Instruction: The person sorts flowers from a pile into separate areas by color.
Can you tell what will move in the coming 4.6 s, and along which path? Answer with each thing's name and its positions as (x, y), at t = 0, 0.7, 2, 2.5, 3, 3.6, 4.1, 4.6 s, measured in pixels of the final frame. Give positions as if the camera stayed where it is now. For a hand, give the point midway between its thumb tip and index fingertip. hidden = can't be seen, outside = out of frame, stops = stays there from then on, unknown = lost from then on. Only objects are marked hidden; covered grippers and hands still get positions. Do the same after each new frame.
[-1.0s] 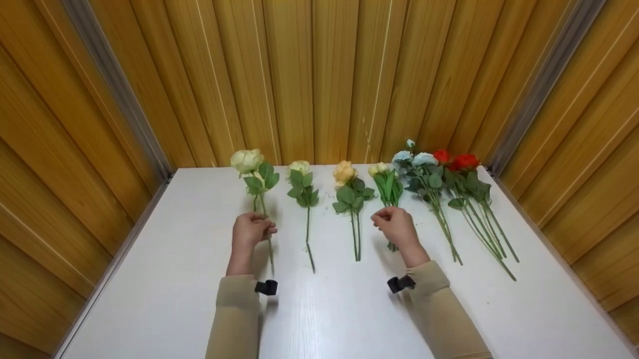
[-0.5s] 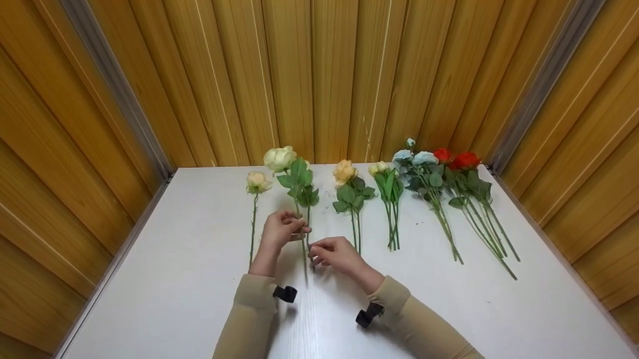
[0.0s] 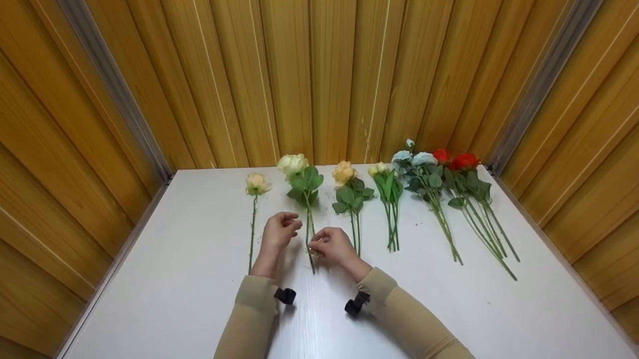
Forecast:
peach rose with bare stem: (254, 213) (254, 213) (262, 209) (277, 195) (306, 198) (348, 194) (355, 201) (357, 204)
right hand: (315, 249) (315, 246) (314, 246) (299, 248) (314, 252) (352, 239) (361, 233) (362, 234)

